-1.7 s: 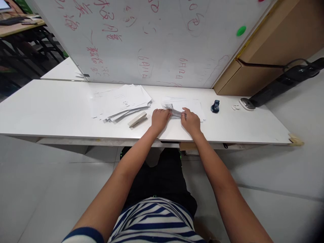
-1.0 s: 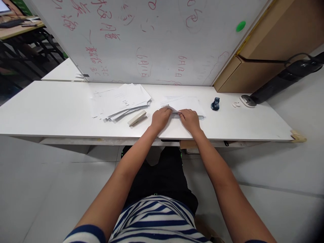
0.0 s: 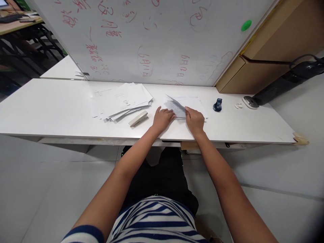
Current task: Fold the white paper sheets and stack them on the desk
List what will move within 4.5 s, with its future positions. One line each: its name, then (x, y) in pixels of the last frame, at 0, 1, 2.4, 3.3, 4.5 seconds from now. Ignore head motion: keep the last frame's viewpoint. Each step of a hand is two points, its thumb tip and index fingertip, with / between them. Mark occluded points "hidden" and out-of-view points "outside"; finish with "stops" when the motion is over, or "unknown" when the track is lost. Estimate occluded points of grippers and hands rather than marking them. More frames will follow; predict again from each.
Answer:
white paper sheets with a square picture: (184, 105) (172, 125) (168, 112) (168, 118) (184, 142)
left hand: (175, 116)/(175, 116) (164, 115)/(167, 112) (150, 119)/(149, 115) (153, 124)/(153, 122) (142, 114)/(142, 119)
right hand: (188, 112)/(184, 107) (179, 132)/(171, 126) (189, 119)/(189, 113) (178, 126)/(176, 122) (192, 150)/(192, 145)

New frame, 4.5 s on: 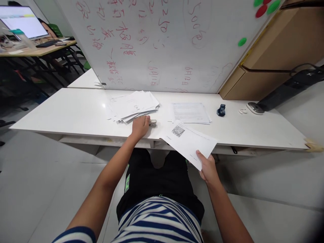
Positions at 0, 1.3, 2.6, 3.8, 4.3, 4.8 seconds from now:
white paper sheets with a square picture: (189, 142) (163, 136) (165, 137) (182, 145) (185, 145) (184, 135)
left hand: (150, 116)/(150, 121) (154, 110)/(155, 110) (154, 115)/(155, 113) (157, 113)/(157, 111) (158, 114)/(156, 111) (156, 113)/(157, 113)
right hand: (196, 150)/(197, 146) (172, 138)/(173, 134) (173, 139)/(174, 136) (192, 149)/(192, 147) (194, 150)/(194, 147) (195, 138)/(196, 135)

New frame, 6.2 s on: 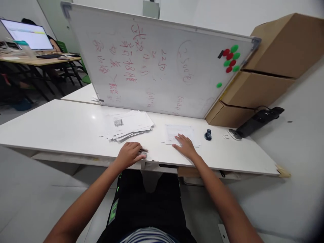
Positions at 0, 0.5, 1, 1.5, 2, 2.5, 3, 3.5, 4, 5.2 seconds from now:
white paper sheets with printed text: (181, 134) (181, 134) (181, 134) (184, 134) (184, 134) (183, 133) (183, 134) (183, 133) (182, 132) (161, 162)
beige stapler: (138, 152) (140, 143) stops
left hand: (145, 154)/(142, 150) (143, 142)/(142, 143) (167, 149)/(164, 146) (178, 145)/(179, 137) (172, 142)/(169, 133) (174, 139)/(173, 130) (173, 138)/(173, 132) (172, 140)/(166, 132) (172, 141)/(167, 133) (151, 164)/(154, 161)
right hand: (173, 145)/(176, 137) (173, 145)/(175, 138) (172, 146)/(174, 139) (178, 142)/(179, 142) (181, 140)/(181, 142) (179, 140)/(178, 137) (181, 140)/(178, 137) (182, 138)/(181, 140) (187, 135)/(184, 138) (161, 189)/(161, 171)

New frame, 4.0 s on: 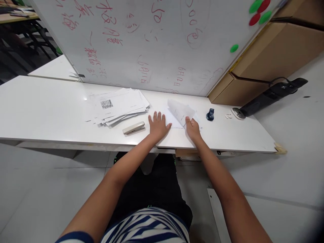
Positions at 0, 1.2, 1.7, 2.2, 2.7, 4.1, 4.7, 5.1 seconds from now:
white paper sheets with printed text: (182, 113) (158, 149) (159, 158) (162, 159) (167, 129) (168, 130) (171, 133) (171, 135)
left hand: (171, 124)/(165, 115) (147, 152)/(151, 147) (139, 153)/(146, 154) (142, 152)/(142, 154) (150, 134)/(148, 125) (157, 133)/(155, 129) (155, 136)/(157, 130) (154, 138)/(156, 132)
right hand: (187, 117)/(183, 120) (158, 174)/(159, 157) (176, 162)/(175, 158) (182, 164)/(179, 156) (179, 135)/(179, 128) (176, 137)/(176, 129) (182, 138)/(181, 132) (182, 139)/(181, 132)

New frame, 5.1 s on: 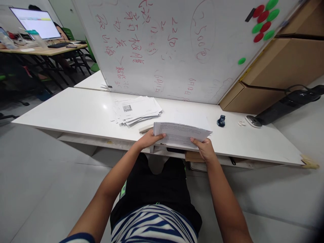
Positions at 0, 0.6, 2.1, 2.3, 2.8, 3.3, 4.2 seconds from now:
white paper sheets with printed text: (181, 135) (183, 136) (164, 142) (164, 142) (165, 143) (165, 142) (186, 147)
left hand: (166, 135)/(168, 131) (163, 128)/(164, 124) (159, 119)/(160, 117) (161, 120)/(161, 118) (160, 120)/(160, 119) (163, 124)/(161, 121) (158, 142)/(155, 134)
right hand: (191, 138)/(191, 134) (193, 142)/(193, 141) (172, 144)/(172, 144) (173, 145)/(173, 145) (173, 145)/(173, 144) (173, 145)/(173, 144) (195, 153)/(195, 147)

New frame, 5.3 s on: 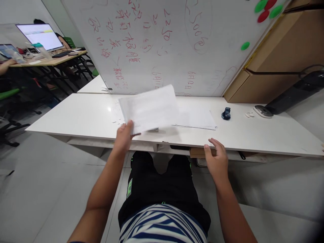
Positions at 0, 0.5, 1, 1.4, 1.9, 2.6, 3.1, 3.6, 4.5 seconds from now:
white paper sheets with printed text: (149, 110) (137, 105) stops
left hand: (132, 120)/(135, 123) (125, 107)/(125, 112) (120, 100)/(119, 111) (185, 136)/(184, 130) (182, 131)/(177, 121) (181, 131)/(175, 120) (182, 132)/(177, 120) (181, 131)/(177, 123) (179, 130)/(178, 126)
right hand: (206, 145)/(208, 139) (198, 143)/(198, 136) (198, 143)/(198, 137) (187, 125)/(187, 120) (192, 123)/(191, 124) (190, 125)/(190, 126) (190, 125)/(190, 126) (187, 125)/(189, 123) (193, 123)/(193, 125)

